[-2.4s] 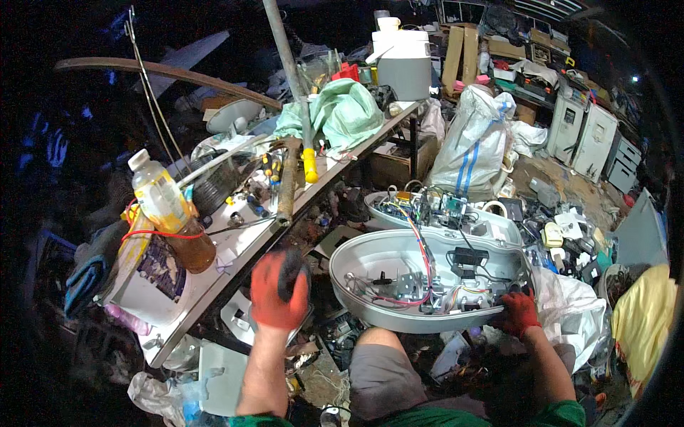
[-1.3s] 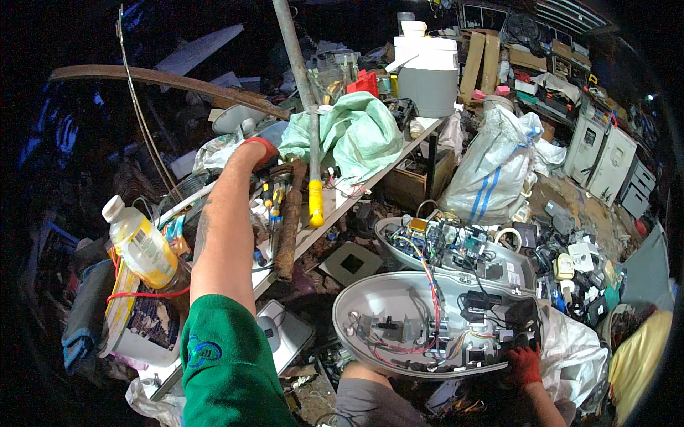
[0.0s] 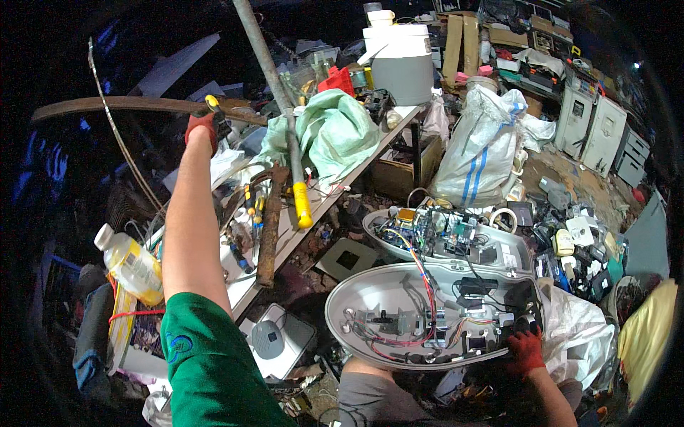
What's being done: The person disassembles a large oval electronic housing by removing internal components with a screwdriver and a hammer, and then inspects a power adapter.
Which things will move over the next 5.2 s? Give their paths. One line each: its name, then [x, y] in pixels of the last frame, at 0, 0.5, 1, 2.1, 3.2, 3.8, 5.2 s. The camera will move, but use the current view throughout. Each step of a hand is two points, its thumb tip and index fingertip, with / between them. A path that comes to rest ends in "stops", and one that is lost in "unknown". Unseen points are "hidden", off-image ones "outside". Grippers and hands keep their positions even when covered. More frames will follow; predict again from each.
large grey oval electronic housing: [433, 315] [440, 314] [444, 308] [442, 311] [444, 335] [444, 335] [445, 317]
yellow and black screwdriver: [217, 109] [226, 85] hidden hidden hidden hidden hidden
rusty claw hammer: [271, 222] [271, 222] [271, 222] [271, 222] [284, 214] [318, 221] [314, 226]
left hand: [215, 106]/[210, 107] [221, 83]/[221, 75] [247, 183]/[247, 175] [286, 199]/[282, 178] [289, 190]/[292, 176] [284, 198]/[296, 185] [454, 296]/[447, 280]
right hand: [504, 367]/[509, 344] [499, 364]/[511, 338] [508, 356]/[519, 333] [507, 356]/[517, 336] [283, 259]/[295, 241] [319, 237]/[329, 209] [525, 308]/[530, 290]

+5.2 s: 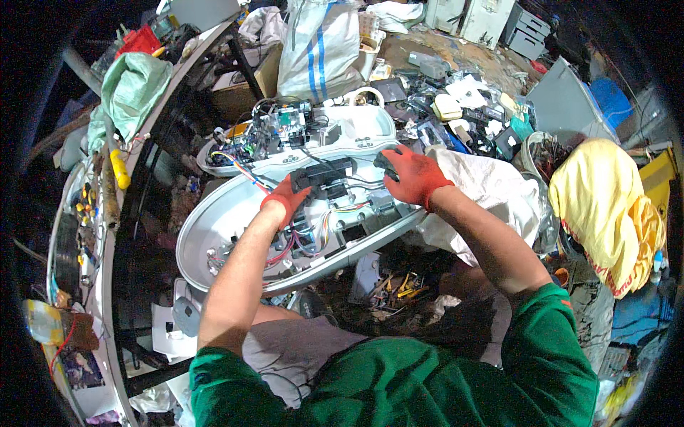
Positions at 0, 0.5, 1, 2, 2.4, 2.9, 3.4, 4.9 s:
large grey oval electronic housing: [305, 219] [312, 222] [315, 227] [317, 231] [311, 233] [319, 223] [316, 218] [304, 228]
black power adapter: [324, 173] [337, 171] [335, 170] [344, 170] [332, 168] [330, 170] [333, 170] [338, 165]
left hand: [308, 193]/[296, 179] [313, 175]/[313, 177] [309, 174]/[317, 181] [317, 179]/[317, 179] [309, 172]/[319, 173] [312, 166]/[326, 166] [311, 171]/[322, 176] [309, 177]/[312, 182]
right hand: [388, 178]/[387, 157] [378, 148]/[375, 145] [352, 142]/[346, 138] [372, 160]/[368, 154] [372, 176]/[368, 169] [423, 177]/[424, 165] [495, 205]/[492, 197] [396, 195]/[392, 178]

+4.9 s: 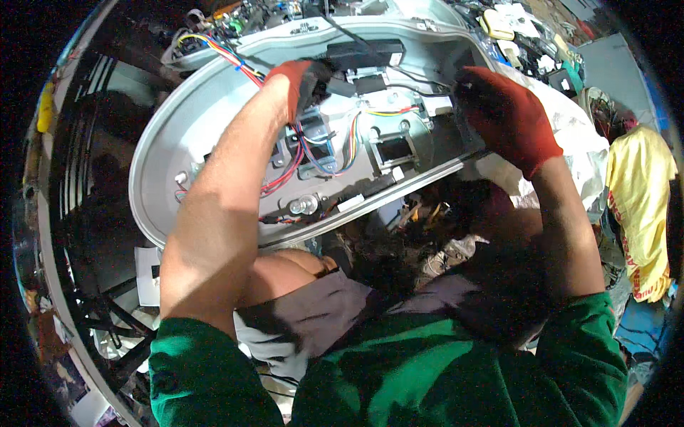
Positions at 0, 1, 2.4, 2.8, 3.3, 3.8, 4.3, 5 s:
large grey oval electronic housing: [310, 139] [326, 135] [318, 140] [326, 131] [320, 135] [338, 131] [326, 134] [319, 122]
black power adapter: [366, 53] [361, 57] [368, 65] [365, 61] [345, 49] hidden hidden [340, 45]
left hand: [320, 68]/[325, 74] [324, 51]/[330, 76] [329, 122]/[330, 71] [323, 100]/[324, 71] [319, 52]/[323, 54] [318, 63]/[326, 61] [308, 87]/[323, 68] [299, 76]/[319, 61]
right hand: [470, 102]/[465, 76] [466, 92]/[458, 65] [364, 14]/[359, 1] [345, 11]/[336, 1] [528, 126]/[513, 93] [434, 229]/[439, 230] [449, 205]/[459, 207] [449, 208]/[452, 211]

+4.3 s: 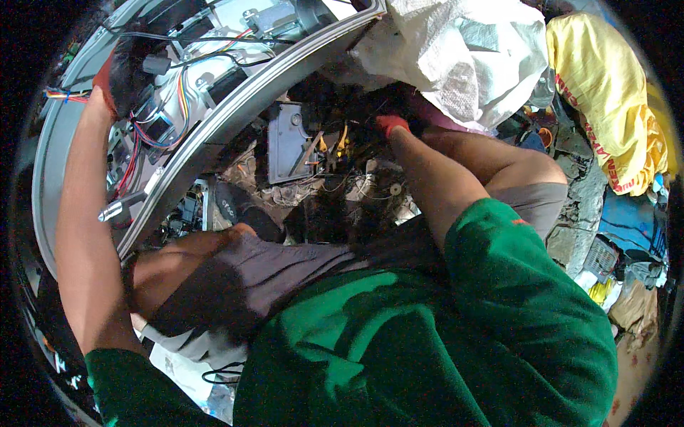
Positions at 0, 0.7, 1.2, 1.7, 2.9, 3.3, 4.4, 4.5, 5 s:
large grey oval electronic housing: [176, 101] [164, 94] [171, 71] [146, 96] stops
black power adapter: hidden [179, 8] [175, 2] [152, 34] [186, 4] stops
left hand: [150, 65]/[160, 39] [140, 60]/[156, 35] [139, 35]/[157, 26] [113, 71]/[118, 65] unknown
right hand: [368, 123]/[381, 122] [370, 127]/[376, 128] [367, 138]/[375, 134] [341, 130]/[339, 119] [372, 114]/[361, 98] [388, 103]/[376, 92] [366, 118]/[363, 92] [356, 122]/[352, 93] [357, 118]/[354, 90]

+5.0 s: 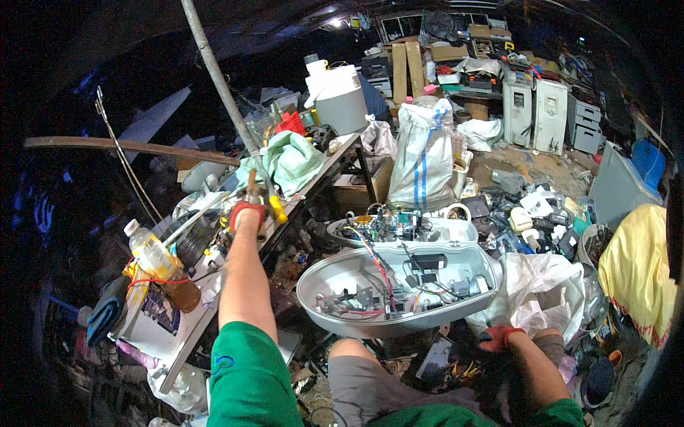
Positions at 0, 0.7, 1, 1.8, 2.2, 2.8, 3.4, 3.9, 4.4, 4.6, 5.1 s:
rusty claw hammer: [261, 192] [256, 191] [436, 283] [492, 301] [487, 304] [489, 309] [519, 328] [469, 242] [468, 242] [483, 239] [491, 266]
wooden-handled screwdriver: [251, 190] [229, 170] [424, 267] [413, 216] [408, 230] [423, 231] [436, 232] [439, 230] [424, 232] stops
left hand: [264, 207]/[250, 210] [263, 206]/[243, 206] [425, 320]/[405, 298] [424, 235]/[418, 230] [417, 243]/[408, 234] [429, 246]/[422, 238] [435, 247]/[430, 238] [439, 247]/[435, 238] [428, 245]/[423, 238] [431, 243]/[425, 238] [424, 224]/[421, 218]
right hand: [481, 348]/[485, 335] [480, 331]/[473, 317] [464, 302]/[462, 274] [498, 281]/[498, 270] [490, 282]/[491, 269] [484, 298]/[488, 277] [508, 329]/[515, 300] [457, 232]/[465, 210] [454, 230]/[461, 209] [474, 232]/[479, 212] [488, 265]/[500, 259]

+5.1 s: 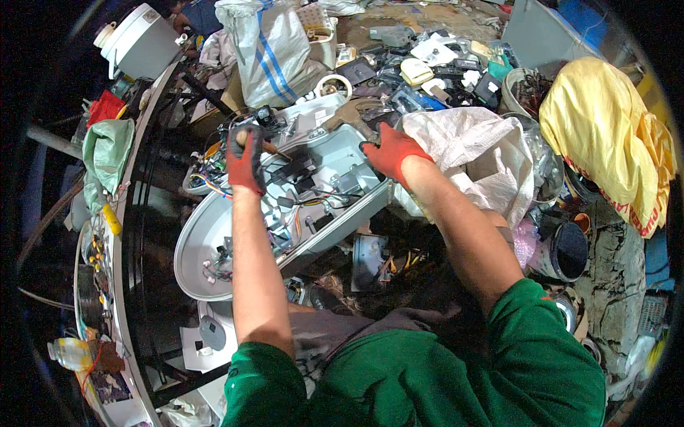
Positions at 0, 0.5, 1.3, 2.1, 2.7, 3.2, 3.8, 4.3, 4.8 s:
rusty claw hammer: [379, 144] [373, 139] [371, 135] [378, 139] [375, 138] [375, 136] [362, 171] [336, 216] [336, 216]
wooden-handled screwdriver: [262, 145] [229, 185] [304, 154] [290, 172] [267, 218] [194, 319] hidden hidden [263, 301]
black power adapter: [294, 163] [294, 163] hidden [302, 166] [280, 205] [228, 261] [256, 345] [278, 297] [289, 257]
left hand: [259, 132]/[254, 126] [215, 162]/[225, 157] [314, 168]/[311, 152] [294, 180]/[287, 164] [264, 230]/[265, 196] [228, 310]/[197, 276] [286, 370]/[270, 383] [294, 338]/[290, 342] [294, 293]/[245, 253]
right hand: [370, 147]/[387, 132] [370, 150]/[384, 133] [367, 150]/[380, 139] [363, 151]/[374, 142] [363, 150]/[376, 142] [367, 150]/[380, 137] [373, 181]/[368, 153] [318, 252]/[300, 227] [321, 238]/[294, 231]

